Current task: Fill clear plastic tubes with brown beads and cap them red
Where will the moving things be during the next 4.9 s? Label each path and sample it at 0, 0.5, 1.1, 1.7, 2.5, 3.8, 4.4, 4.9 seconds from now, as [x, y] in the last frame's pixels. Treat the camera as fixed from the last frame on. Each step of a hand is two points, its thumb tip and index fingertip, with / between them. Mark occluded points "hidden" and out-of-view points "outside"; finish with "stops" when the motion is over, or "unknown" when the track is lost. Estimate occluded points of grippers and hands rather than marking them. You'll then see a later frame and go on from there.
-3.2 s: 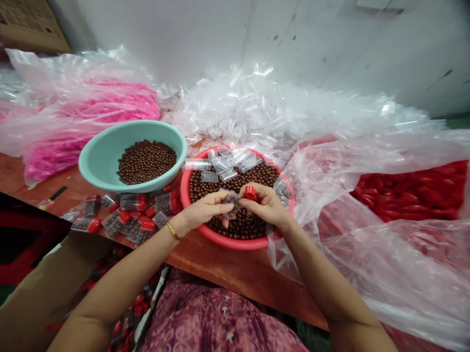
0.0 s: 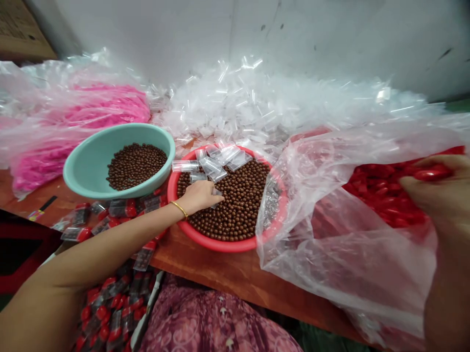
bunch of red caps: [433, 173] [269, 165] [263, 169] [264, 176] stops
red cap: hidden hidden [255, 157] [229, 184] [231, 186] [215, 187] [222, 194] [219, 198]
left hand: [222, 197]/[211, 198] [217, 198]/[216, 204] [226, 199]/[231, 190] [223, 206]/[225, 203] [221, 203]/[223, 202] [214, 206]/[218, 195] [222, 207]/[222, 202] [222, 211]/[223, 200]
right hand: [401, 174]/[409, 161] [252, 169]/[253, 160] [248, 163]/[249, 164] [227, 199]/[223, 197] [232, 194]/[230, 185] [221, 199]/[213, 187] [218, 193]/[209, 189] [217, 196]/[206, 190]

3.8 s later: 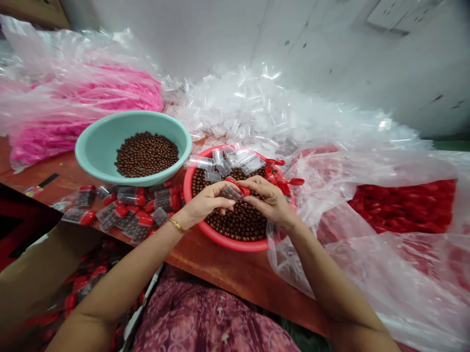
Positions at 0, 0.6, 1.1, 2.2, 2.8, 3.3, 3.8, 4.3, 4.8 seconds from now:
clear tube of brown beads: [232, 192] [232, 198] [230, 199] [230, 210] [234, 213] [194, 216] hidden hidden hidden
red cap: [238, 186] [242, 194] [237, 197] [235, 209] [242, 213] [198, 208] hidden hidden hidden
clear tube of brown beads: hidden hidden hidden hidden hidden [222, 199] [222, 199] [236, 196] [249, 192]
red cap: hidden hidden hidden hidden hidden hidden [255, 184] [258, 181] [268, 177]
left hand: [236, 204]/[238, 194] [240, 206]/[240, 201] [239, 210]/[239, 200] [233, 217]/[232, 212] [237, 221]/[233, 219] [203, 212]/[196, 218] [144, 217]/[154, 208] [226, 201]/[223, 205] [246, 200]/[250, 195]
right hand: [243, 198]/[234, 186] [241, 192]/[228, 187] [237, 194]/[224, 188] [231, 189]/[215, 178] [236, 171]/[213, 171] [247, 175]/[242, 174] [258, 192]/[258, 188] [262, 189]/[257, 187] [272, 186]/[265, 185]

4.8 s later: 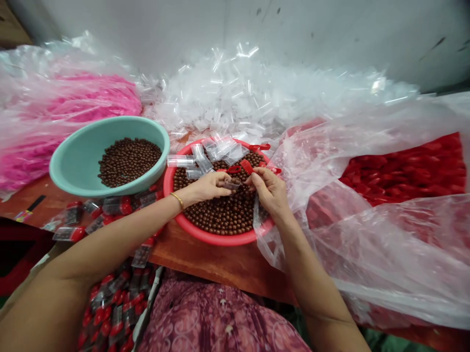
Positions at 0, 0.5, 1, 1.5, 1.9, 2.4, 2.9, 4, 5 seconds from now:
clear tube of brown beads: [231, 185] [217, 194] [215, 190] [211, 187] [204, 182] [206, 183] [213, 191] [203, 184] [201, 182]
red cap: [247, 167] [255, 177] [233, 182] [229, 180] [236, 171] [242, 179] [224, 198] [221, 203] [221, 203]
left hand: [230, 194]/[234, 188] [218, 202]/[222, 193] [220, 201]/[223, 191] [219, 197]/[219, 189] [211, 188]/[209, 178] [213, 191]/[213, 182] [218, 201]/[220, 193] [212, 195]/[213, 184] [211, 193]/[210, 181]
right hand: [251, 176]/[246, 175] [253, 174]/[255, 177] [236, 184]/[241, 180] [227, 190]/[225, 193] [228, 182]/[231, 182] [231, 187]/[237, 190] [226, 189]/[220, 180] [228, 199]/[226, 191] [232, 196]/[227, 199]

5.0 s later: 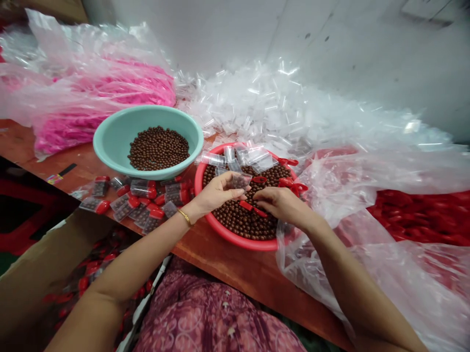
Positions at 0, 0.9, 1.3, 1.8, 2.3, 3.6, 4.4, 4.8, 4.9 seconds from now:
clear tube of brown beads: [239, 181] [246, 192] [242, 188] [238, 184] [237, 185] [239, 188] [240, 192] stops
red cap: [247, 205] [247, 205] [247, 205] [247, 205] [247, 205] [248, 180] [248, 184] stops
left hand: [248, 193]/[246, 182] [252, 203]/[253, 197] [249, 196]/[252, 189] [243, 185]/[244, 185] [243, 189]/[243, 188] [251, 195]/[244, 192] [245, 203]/[242, 196] [241, 201]/[237, 197] [241, 202]/[237, 197]
right hand: [259, 200]/[252, 203] [250, 183]/[250, 178] [251, 181]/[248, 176] [253, 186]/[241, 178] [242, 192]/[235, 180] [255, 189]/[246, 176] [255, 195]/[248, 178] stops

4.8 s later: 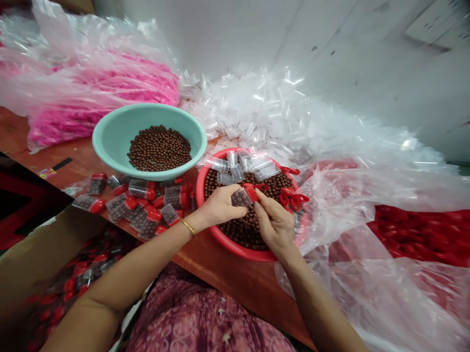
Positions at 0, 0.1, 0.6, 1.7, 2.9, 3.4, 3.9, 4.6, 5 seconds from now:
clear tube of brown beads: [242, 198] [242, 200] [242, 201] [248, 209] [248, 223] [112, 252] hidden hidden hidden
red cap: [251, 194] [252, 194] [251, 197] [260, 209] [259, 225] [123, 243] hidden hidden hidden
clear tube of brown beads: hidden hidden hidden [237, 194] [237, 194] [237, 194] hidden hidden [252, 197]
left hand: [244, 209]/[239, 204] [243, 210]/[239, 205] [242, 211]/[239, 206] [247, 220]/[243, 217] [247, 224]/[247, 219] [126, 243]/[123, 246] unknown
right hand: [257, 205]/[251, 188] [257, 206]/[251, 188] [255, 208]/[250, 192] [273, 202]/[256, 200] [261, 185]/[240, 173] [281, 203]/[287, 202] [279, 203]/[277, 195] [284, 204]/[277, 196] [287, 203]/[282, 195]

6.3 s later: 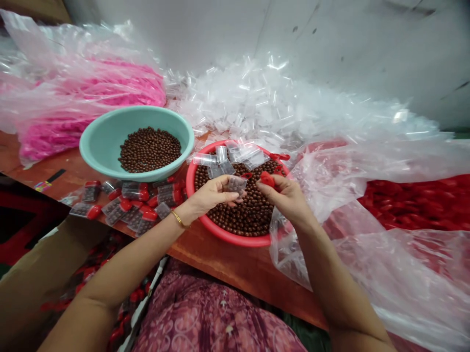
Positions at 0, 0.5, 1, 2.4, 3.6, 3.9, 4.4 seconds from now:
clear tube of brown beads: [236, 186] [239, 192] [240, 192] [230, 196] [133, 247] hidden hidden
red cap: [267, 180] [253, 179] [249, 183] [236, 194] [142, 241] hidden hidden
red cap: [241, 177] [241, 177] [241, 177] [241, 177] [232, 181] [246, 179] [263, 177]
left hand: [241, 197]/[243, 185] [243, 204]/[247, 191] [241, 200]/[243, 194] [242, 207]/[235, 202] [144, 246]/[141, 247] [144, 218]/[151, 212] [221, 176]/[219, 181]
right hand: [256, 185]/[259, 192] [243, 186]/[239, 184] [253, 182]/[242, 181] [248, 208]/[233, 201] [240, 184]/[240, 178] [252, 185]/[246, 181] [261, 183]/[258, 180]

